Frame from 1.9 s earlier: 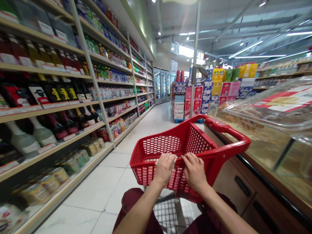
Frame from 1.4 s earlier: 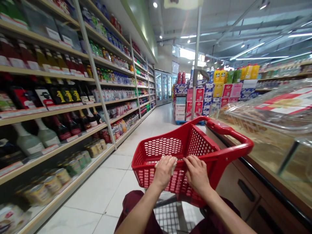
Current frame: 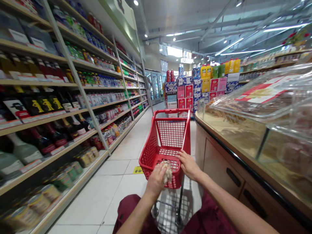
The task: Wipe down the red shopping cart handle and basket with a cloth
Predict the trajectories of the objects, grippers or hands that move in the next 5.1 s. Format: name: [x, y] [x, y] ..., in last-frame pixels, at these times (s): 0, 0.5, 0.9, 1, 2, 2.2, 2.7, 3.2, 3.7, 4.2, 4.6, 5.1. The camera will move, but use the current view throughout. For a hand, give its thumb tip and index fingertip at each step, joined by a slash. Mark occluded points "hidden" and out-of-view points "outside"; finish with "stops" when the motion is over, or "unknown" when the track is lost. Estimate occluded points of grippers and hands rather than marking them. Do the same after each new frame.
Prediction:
crumpled off-white cloth: [167, 172] [153, 167] [158, 170] [151, 170] [169, 167] [173, 169] [176, 162] [166, 165] stops
left hand: [163, 173]/[167, 167] [153, 169]/[157, 163] [154, 172]/[159, 166] [148, 173]/[153, 166] [153, 179]/[158, 163] [156, 179]/[162, 166] [158, 178]/[163, 165] [157, 178]/[162, 165] [158, 178]/[163, 164] stops
right hand: [183, 163]/[176, 157] [183, 166]/[177, 161] [187, 171]/[180, 163] [187, 172]/[179, 163] [174, 168]/[170, 165] [176, 172]/[171, 162] [181, 168]/[175, 161] [172, 171]/[166, 165] [173, 171]/[167, 164] [172, 171]/[166, 164] [174, 171]/[169, 164] [170, 173]/[164, 166]

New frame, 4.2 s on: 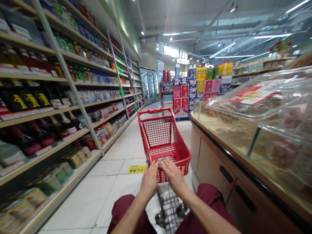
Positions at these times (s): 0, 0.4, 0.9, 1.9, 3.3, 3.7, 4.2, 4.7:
crumpled off-white cloth: [163, 161] [165, 161] [163, 162] [177, 161] [177, 179] [167, 182] [184, 176] [188, 163]
right hand: [168, 170]/[163, 163] [171, 170]/[165, 163] [166, 171]/[160, 164] [182, 177]/[176, 170] [181, 183]/[174, 176] [168, 186]/[162, 181] [187, 179]/[181, 172] [194, 175]/[188, 167]

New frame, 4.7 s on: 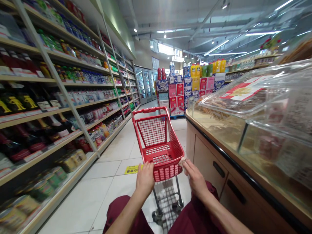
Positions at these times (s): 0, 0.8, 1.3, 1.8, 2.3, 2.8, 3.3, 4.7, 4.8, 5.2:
crumpled off-white cloth: [182, 162] [174, 157] [180, 156] [178, 157] [172, 158] [176, 159] [170, 163] [167, 161] [164, 162] [164, 164]
left hand: [150, 174]/[153, 165] [150, 175]/[154, 165] [149, 176]/[154, 165] [150, 177]/[154, 165] [150, 179]/[155, 166] [152, 178]/[157, 166] [150, 178]/[154, 165] [151, 180]/[156, 166] stops
right hand: [188, 173]/[182, 165] [178, 164]/[173, 156] [180, 161]/[174, 155] [178, 161]/[173, 155] [175, 167]/[171, 157] [178, 163]/[172, 157] [175, 165]/[168, 160] [172, 169]/[166, 162] stops

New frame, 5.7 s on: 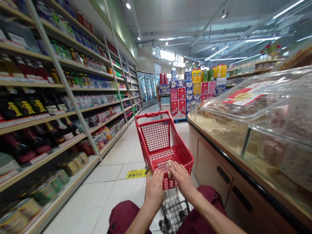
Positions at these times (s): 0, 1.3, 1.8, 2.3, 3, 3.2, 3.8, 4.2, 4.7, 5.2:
crumpled off-white cloth: [170, 167] [166, 168] [167, 167] [175, 165] [181, 161] [173, 166] [186, 161] [182, 162] [190, 157] [184, 167]
left hand: [159, 185]/[164, 172] [158, 186]/[163, 171] [159, 186]/[164, 172] [159, 187]/[163, 171] [161, 186]/[164, 171] [161, 185]/[164, 171] [165, 185]/[166, 172] [161, 182]/[165, 171] [163, 175]/[163, 173] [175, 172]/[173, 164]
right hand: [178, 173]/[171, 166] [174, 174]/[167, 167] [174, 172]/[168, 166] [179, 170]/[174, 164] [185, 169]/[178, 161] [180, 171]/[174, 163] [189, 170]/[181, 160] [186, 171]/[179, 163] [194, 161]/[188, 155] [191, 174]/[182, 168]

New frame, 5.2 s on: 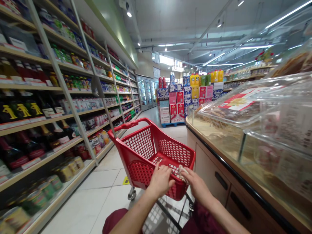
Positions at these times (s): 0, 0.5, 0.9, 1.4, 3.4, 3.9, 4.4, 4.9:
red shopping cart: [155, 159] [151, 160] [149, 162] [154, 164] [154, 165] [155, 164] [157, 164] [157, 167]
crumpled off-white cloth: [181, 172] [179, 167] [177, 165] [189, 165] [199, 159] [204, 161] [194, 162] [166, 163]
left hand: [172, 178]/[170, 169] [154, 175]/[152, 161] [152, 174]/[152, 161] [161, 174]/[161, 161] [149, 172]/[151, 158] [149, 173]/[152, 157] [143, 174]/[143, 159] [115, 168]/[113, 152]
right hand: [188, 179]/[179, 173] [187, 178]/[176, 165] [184, 175]/[174, 162] [193, 174]/[188, 163] [204, 164]/[198, 157] [205, 167]/[198, 158] [196, 168]/[189, 158] [172, 168]/[164, 158]

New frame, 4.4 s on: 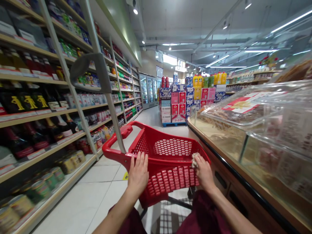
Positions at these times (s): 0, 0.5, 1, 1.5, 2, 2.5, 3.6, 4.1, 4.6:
crumpled off-white cloth: [195, 161] [168, 161] [158, 161] [178, 161] [197, 159] [188, 161] [164, 163] [127, 140] [115, 138]
left hand: [147, 170]/[147, 156] [120, 162]/[118, 148] [122, 166]/[123, 150] [142, 168]/[144, 154] [154, 172]/[154, 157] [152, 173]/[152, 156] [160, 164]/[160, 155] [115, 157]/[118, 148] [112, 165]/[118, 149]
right hand: [197, 167]/[191, 157] [174, 165]/[167, 155] [162, 164]/[154, 156] [182, 164]/[174, 156] [202, 167]/[193, 157] [195, 169]/[187, 158] [170, 166]/[164, 155] [132, 142]/[124, 132] [117, 141]/[106, 137]

